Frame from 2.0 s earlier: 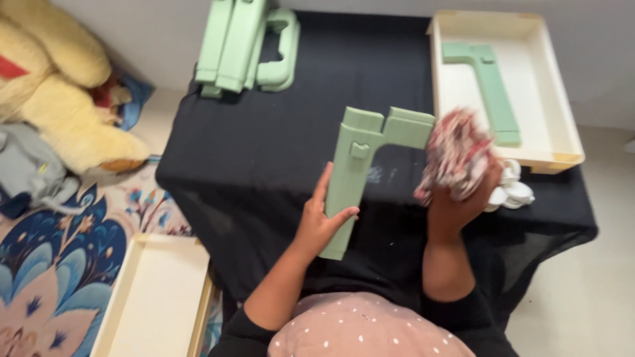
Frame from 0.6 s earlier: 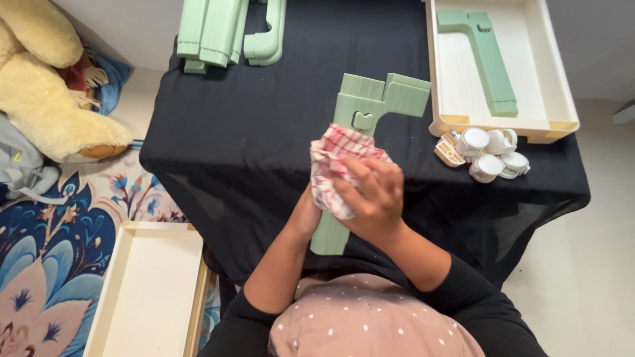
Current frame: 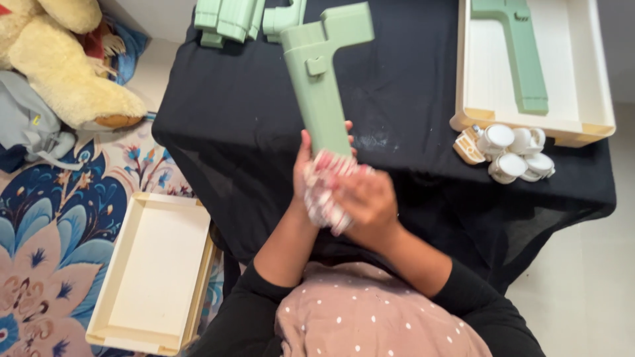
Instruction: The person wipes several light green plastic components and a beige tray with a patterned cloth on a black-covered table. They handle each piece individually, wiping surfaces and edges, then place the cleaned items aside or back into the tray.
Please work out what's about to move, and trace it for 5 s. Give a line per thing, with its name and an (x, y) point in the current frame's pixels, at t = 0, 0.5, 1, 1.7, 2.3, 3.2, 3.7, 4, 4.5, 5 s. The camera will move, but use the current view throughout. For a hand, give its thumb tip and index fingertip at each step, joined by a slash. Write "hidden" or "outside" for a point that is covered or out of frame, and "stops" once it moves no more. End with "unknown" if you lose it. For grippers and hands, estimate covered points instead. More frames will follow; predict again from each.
red and white checked cloth: (327, 188) (364, 184) (368, 186) (384, 179) (358, 158) (368, 120) (358, 209) (354, 193) (366, 231) (399, 126)
light green L-shaped plastic piece: (321, 97) (368, 122) (384, 126) (372, 135) (349, 114) (358, 138) (309, 116) (261, 112) (323, 117) (386, 176)
left hand: (302, 130)/(345, 122) (342, 149)/(384, 153) (354, 164)/(381, 149) (351, 149)/(384, 140) (334, 141)/(368, 123) (338, 154)/(367, 139) (286, 137)/(325, 127) (253, 138)/(288, 110) (298, 132)/(340, 128) (378, 171)/(400, 160)
right hand: (330, 205)/(334, 193) (359, 197)/(368, 183) (360, 198)/(369, 180) (380, 199)/(391, 170) (357, 164)/(369, 133) (369, 141)/(381, 109) (356, 215)/(360, 196) (360, 209)/(352, 193) (371, 237)/(349, 207) (400, 148)/(410, 116)

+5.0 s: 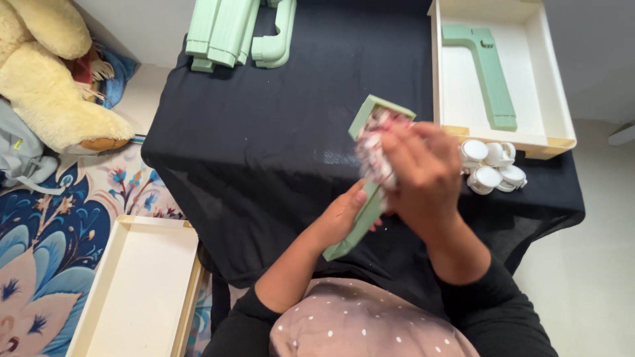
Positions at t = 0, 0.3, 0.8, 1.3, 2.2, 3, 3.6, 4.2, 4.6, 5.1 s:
red and white checked cloth: (377, 149) (386, 159) (365, 150) (365, 154) (363, 152) (364, 153) (363, 152) (363, 152) (370, 145) (374, 155)
light green L-shaped plastic piece: (369, 196) (362, 186) (255, 97) outside (214, 1) outside (215, 1) outside (207, 28) (207, 28)
left hand: (362, 191)/(383, 181) (354, 191)/(369, 171) (258, 140)/(232, 117) (220, 12)/outside (219, 27)/outside (224, 26)/(198, 3) (223, 23)/(197, 2) (229, 3)/outside (365, 116)/(375, 97) (367, 153)/(371, 139)
right hand: (379, 168)/(387, 139) (389, 171)/(390, 143) (370, 157)/(372, 131) (368, 161)/(374, 136) (370, 162)/(371, 134) (370, 158)/(371, 133) (369, 160)/(370, 133) (368, 161)/(373, 135) (373, 153)/(383, 120) (485, 111)/(490, 95)

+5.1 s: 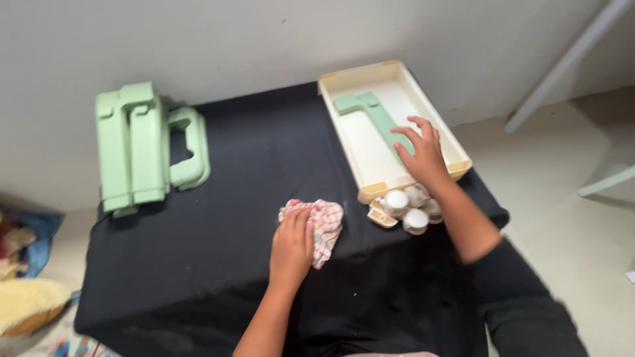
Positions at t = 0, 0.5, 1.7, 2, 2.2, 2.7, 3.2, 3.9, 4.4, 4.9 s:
red and white checked cloth: (317, 226) (317, 224) (303, 225) (284, 265) (256, 334) (279, 297) (297, 290) (335, 200) (386, 222) (305, 257)
light green L-shaped plastic piece: (385, 125) (383, 124) (232, 246) (242, 242) (239, 241) (295, 236) (299, 238) (347, 269) (287, 242) (289, 270)
left hand: (310, 227)/(309, 211) (308, 225)/(306, 207) (225, 263)/(240, 238) (232, 262)/(257, 239) (233, 264)/(261, 243) (278, 269)/(302, 253) (282, 268)/(311, 255) (319, 292)/(344, 295) (291, 276)/(266, 247) (314, 292)/(283, 250)
right hand: (398, 149)/(396, 135) (398, 162)/(399, 136) (306, 242)/(300, 214) (292, 273)/(290, 254) (265, 353)/(253, 343) (280, 319)/(277, 310) (302, 301)/(298, 283) (339, 226)/(338, 203) (388, 235)/(394, 210) (309, 275)/(302, 257)

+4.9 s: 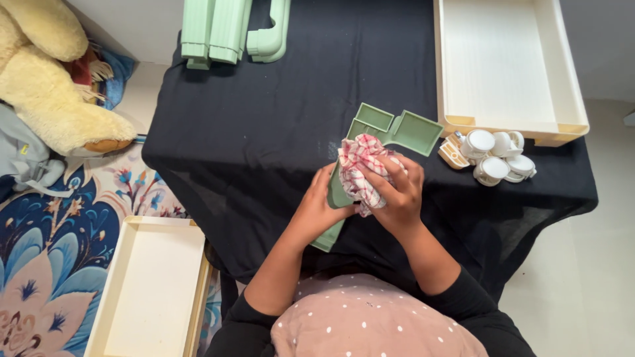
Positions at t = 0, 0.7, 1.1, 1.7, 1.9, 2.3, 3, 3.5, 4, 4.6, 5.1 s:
red and white checked cloth: (363, 171) (360, 157) (339, 194) (350, 205) (349, 225) (439, 123) (403, 121) (387, 134) (388, 131) (395, 134) (395, 134)
light green L-shaped plastic piece: (342, 178) (359, 172) (313, 107) (284, 120) (307, 115) (353, 162) (293, 131) (295, 136) (280, 87) outside outside
left hand: (359, 208)/(342, 159) (338, 175)/(354, 152) (296, 130)/(320, 105) (271, 135)/(306, 114) (287, 133)/(330, 126) (326, 173)/(356, 158) (289, 162)/(286, 128) (308, 156)/(289, 126) (274, 150)/(261, 117) (245, 35)/(224, 8) (244, 39)/(221, 11)
right hand: (361, 190)/(361, 169) (357, 180)/(363, 147) (338, 217)/(339, 185) (355, 229)/(347, 199) (360, 238)/(347, 206) (437, 148)/(456, 121) (404, 136)/(419, 111) (389, 148)/(397, 122) (389, 147)/(398, 120) (395, 149)/(409, 120) (396, 151)/(407, 123)

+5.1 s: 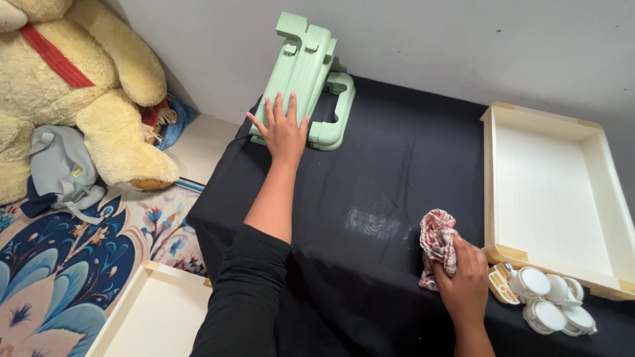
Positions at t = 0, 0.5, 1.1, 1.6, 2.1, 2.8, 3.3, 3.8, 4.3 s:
light green L-shaped plastic piece: (302, 79) (301, 77) (307, 87) (319, 96) (323, 103) (328, 91) stops
left hand: (305, 119)/(293, 94) (302, 117)/(292, 92) (304, 121)/(283, 90) (307, 129)/(290, 107) (302, 143)/(287, 127) (323, 128)/(309, 121) (326, 124)/(313, 107) (284, 111)/(261, 96) (274, 116)/(249, 99)

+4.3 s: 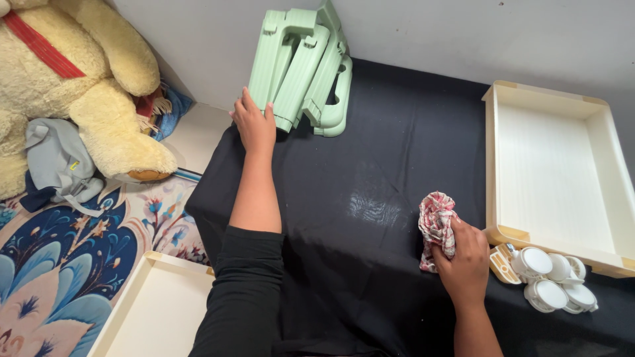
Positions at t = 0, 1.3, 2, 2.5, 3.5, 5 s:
red and white checked cloth: (437, 227) (435, 226) (436, 227) (437, 229) outside (400, 278)
light green L-shaped plastic piece: (264, 61) (278, 57) (280, 63) (284, 64) (286, 89) (286, 89)
beige plastic tray: (562, 177) (562, 177) (562, 177) (562, 177) (570, 182) (442, 216)
left hand: (269, 104)/(243, 88) (283, 100)/(257, 81) (285, 101)/(259, 84) (284, 96)/(259, 83) (507, 193)/(509, 170) (350, 249)/(339, 206)
right hand: (434, 243)/(452, 220) (433, 243)/(449, 219) (433, 243)/(450, 220) (436, 246)/(453, 221) outside (420, 312)/(399, 281)

